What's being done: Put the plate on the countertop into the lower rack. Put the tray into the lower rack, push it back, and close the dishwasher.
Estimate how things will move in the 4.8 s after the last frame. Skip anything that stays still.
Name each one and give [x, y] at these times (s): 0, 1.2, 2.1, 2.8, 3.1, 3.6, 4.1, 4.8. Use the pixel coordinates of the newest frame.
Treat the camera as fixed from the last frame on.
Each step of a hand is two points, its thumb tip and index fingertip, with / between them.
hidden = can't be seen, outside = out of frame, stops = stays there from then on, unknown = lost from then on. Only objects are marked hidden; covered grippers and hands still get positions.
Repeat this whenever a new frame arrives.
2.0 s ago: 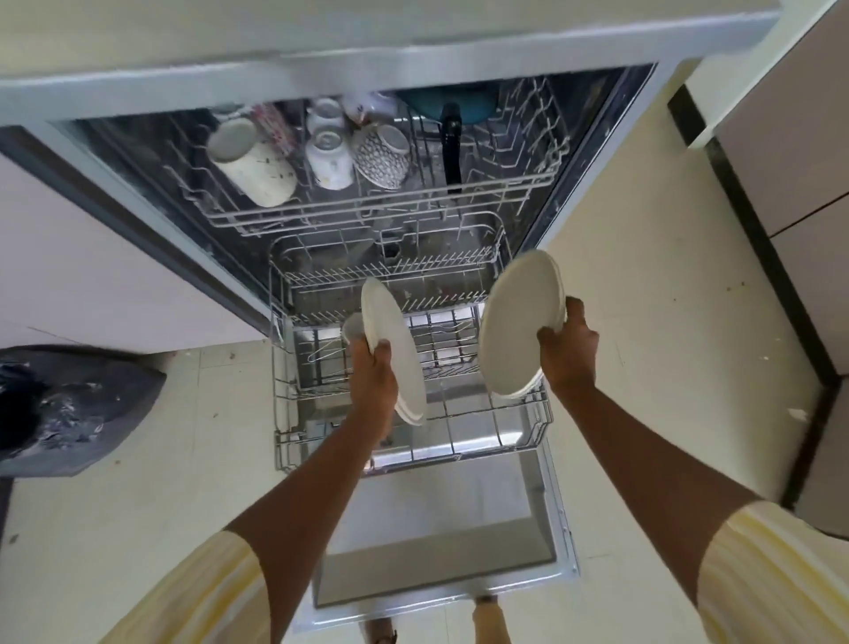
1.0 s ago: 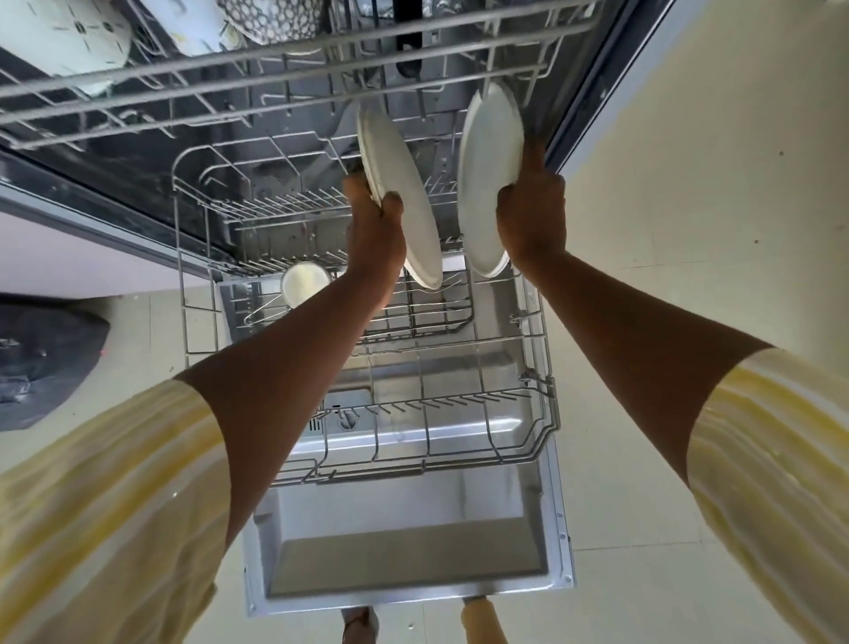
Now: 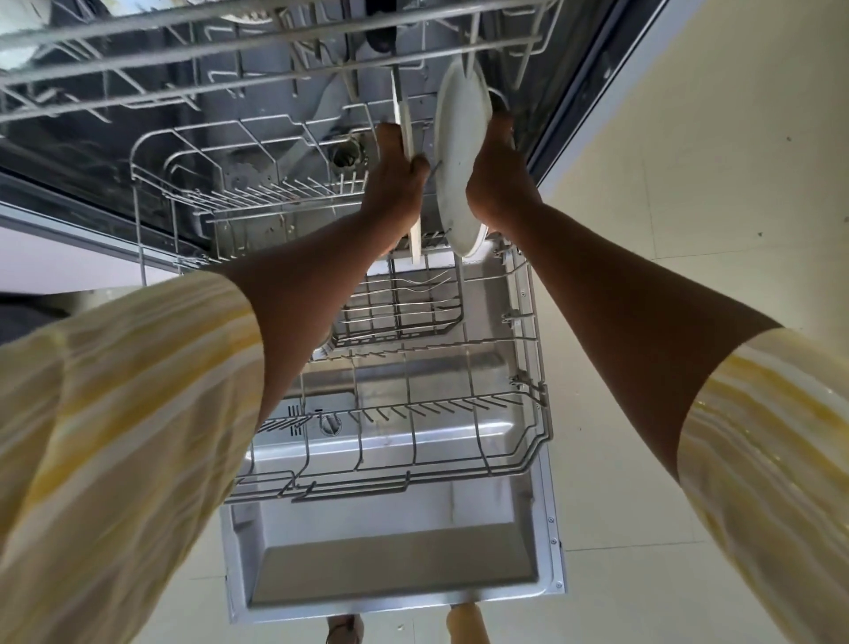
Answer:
white plate: [409, 166] [435, 169] stops
white plate: [462, 155] [474, 173] stops
left hand: [421, 156]/[407, 133] [394, 237]/[382, 237] outside unknown
right hand: [484, 165]/[496, 114] [477, 298]/[490, 245] outside/[49, 588] unknown

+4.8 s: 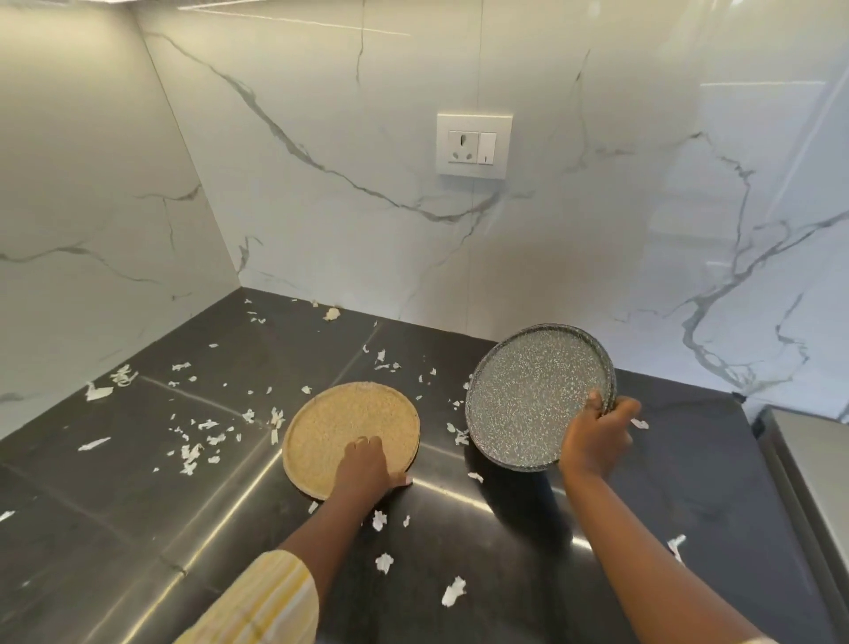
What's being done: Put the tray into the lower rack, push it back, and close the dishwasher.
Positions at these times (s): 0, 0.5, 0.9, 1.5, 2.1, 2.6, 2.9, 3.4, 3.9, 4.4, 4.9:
gray speckled plate: [540, 397] [506, 388] [478, 398] outside outside hidden hidden hidden hidden hidden outside
tan round plate: [352, 438] [339, 416] [328, 367] [278, 572] outside hidden hidden hidden hidden outside outside
left hand: [411, 472]/[376, 448] [376, 433]/[374, 430] [326, 409]/[314, 415] outside outside unknown
right hand: [604, 395]/[612, 406] [563, 377]/[573, 385] [536, 386]/[547, 393] outside outside unknown

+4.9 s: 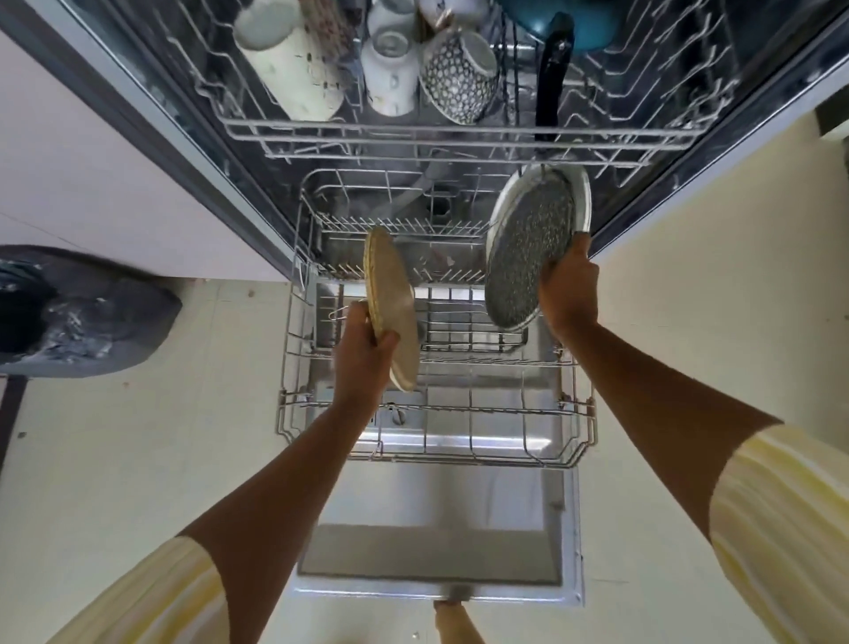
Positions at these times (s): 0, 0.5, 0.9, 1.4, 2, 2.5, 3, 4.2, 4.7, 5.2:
gray speckled plate: [529, 248] [517, 225] [500, 230] [499, 226] [498, 223] [495, 224] [494, 223] [518, 236] stops
tan round plate: [391, 308] [415, 275] [422, 270] [447, 221] [476, 197] [449, 224] [464, 220] [479, 228] stops
lower wire dishwasher rack: [440, 319] [440, 319] [440, 319] [440, 319] [440, 319] [440, 319] [440, 319] hidden hidden [440, 199]
left hand: [393, 334]/[381, 315] [418, 296]/[406, 277] [428, 292]/[416, 273] [455, 254]/[447, 232] [495, 238]/[489, 209] [468, 251]/[457, 225] [492, 253]/[484, 227] unknown
right hand: [559, 254]/[565, 245] [542, 231]/[551, 199] [528, 240]/[535, 212] [531, 231]/[544, 212] [535, 271]/[532, 223] [535, 280]/[532, 228] [529, 283]/[529, 230] unknown

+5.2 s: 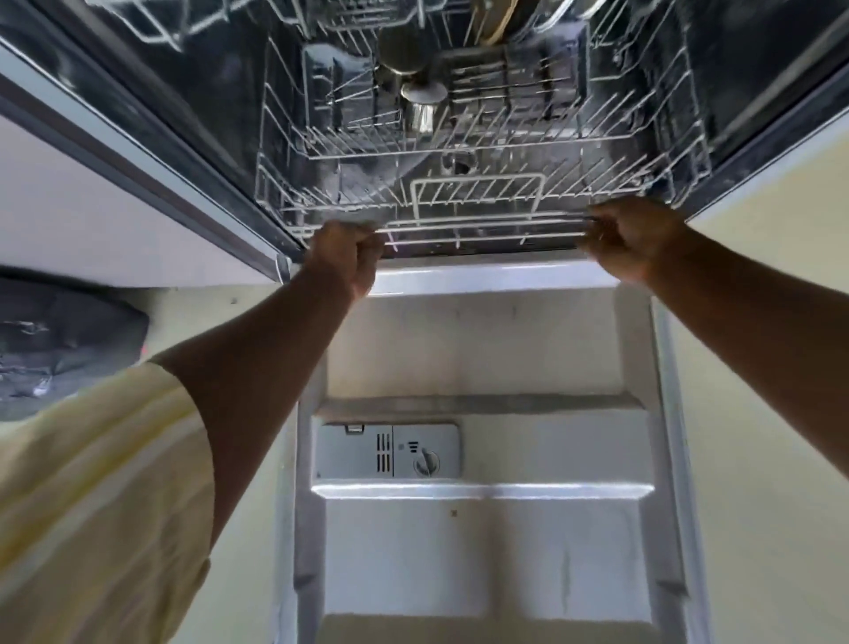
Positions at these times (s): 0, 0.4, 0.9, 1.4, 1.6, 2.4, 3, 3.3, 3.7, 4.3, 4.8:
lower wire dishwasher rack: [471, 106] [478, 126] [478, 235] [478, 235] [478, 235] [478, 235] hidden hidden hidden hidden hidden
stainless steel dishwasher door: [484, 471] [484, 471] [484, 471] [484, 471] [475, 500] outside [819, 222] outside outside outside hidden
left hand: [374, 242]/[373, 226] [382, 254]/[382, 236] [421, 528]/[424, 504] outside outside outside unknown
right hand: [585, 212]/[595, 206] [577, 235]/[597, 229] [557, 507]/[529, 504] outside outside outside unknown

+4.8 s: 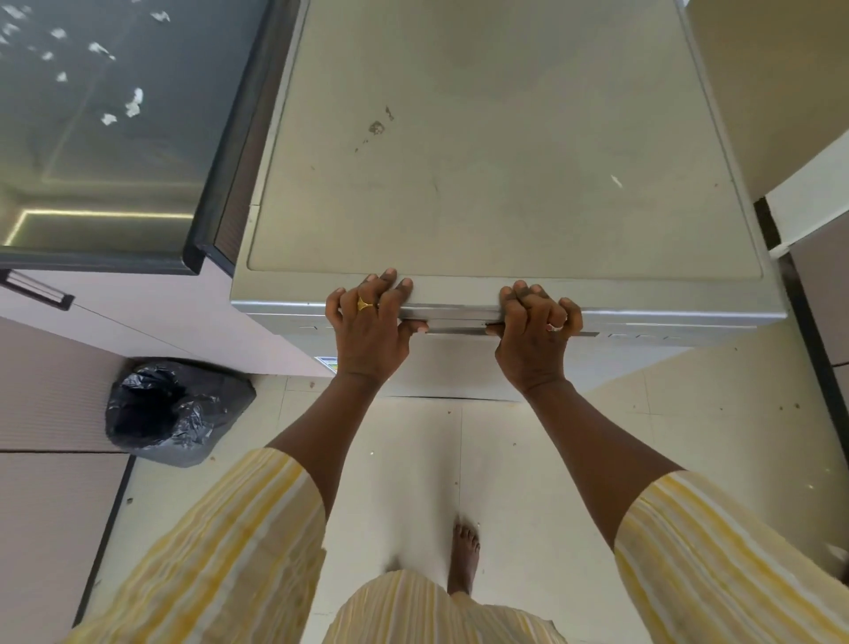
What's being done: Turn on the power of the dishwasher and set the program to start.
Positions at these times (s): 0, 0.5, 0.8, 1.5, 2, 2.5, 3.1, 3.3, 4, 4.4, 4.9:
stainless steel dishwasher door: [491, 352] [457, 365] stops
left hand: [430, 313]/[400, 281] [392, 306]/[374, 272] [280, 164]/[267, 140] [231, 43]/[199, 0] [253, 41]/[235, 15] [253, 41]/[235, 15] [252, 43]/[228, 16] [245, 44]/[223, 21] [229, 136]/[202, 111] [226, 176]/[188, 149] [261, 351]/[223, 281]
right hand: [523, 313]/[512, 288] [420, 316]/[442, 284] [356, 274]/[385, 255] outside outside outside outside outside [269, 100]/[272, 34] [282, 194]/[292, 145] [335, 344]/[341, 303]

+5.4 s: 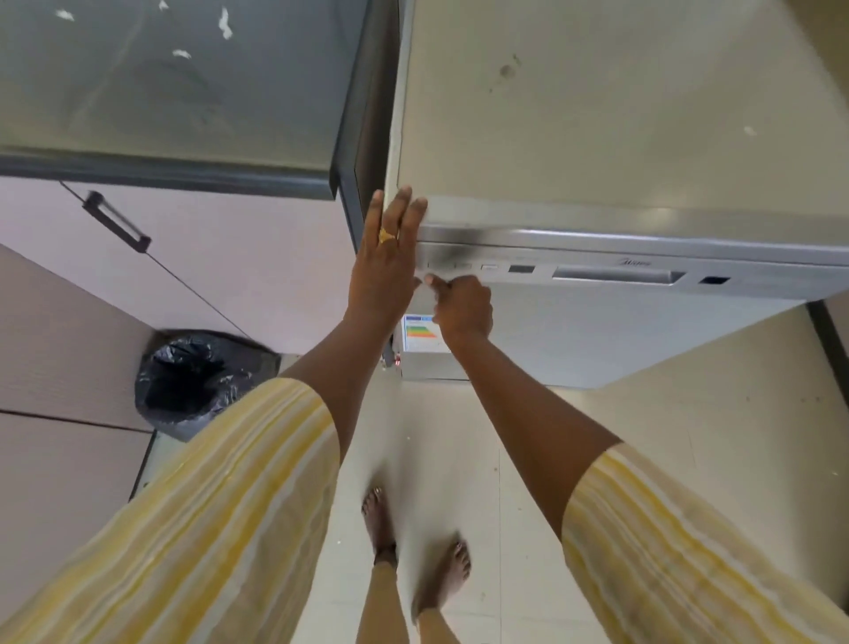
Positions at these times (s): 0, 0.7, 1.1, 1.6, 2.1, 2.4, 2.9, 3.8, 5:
left hand: [421, 272]/[410, 203] [422, 250]/[417, 198] [415, 258]/[414, 195] [410, 260]/[407, 196] [420, 254]/[406, 197] [427, 254]/[406, 197] [430, 262]/[404, 197] [428, 266]/[403, 197] [405, 274]/[413, 197]
right hand: [428, 271]/[437, 296] [430, 262]/[431, 286] [566, 218]/[570, 209] [571, 224]/[581, 198] [540, 240]/[579, 204] [540, 266]/[580, 204] [521, 258]/[581, 208] [565, 253]/[574, 222] [522, 223]/[546, 233]

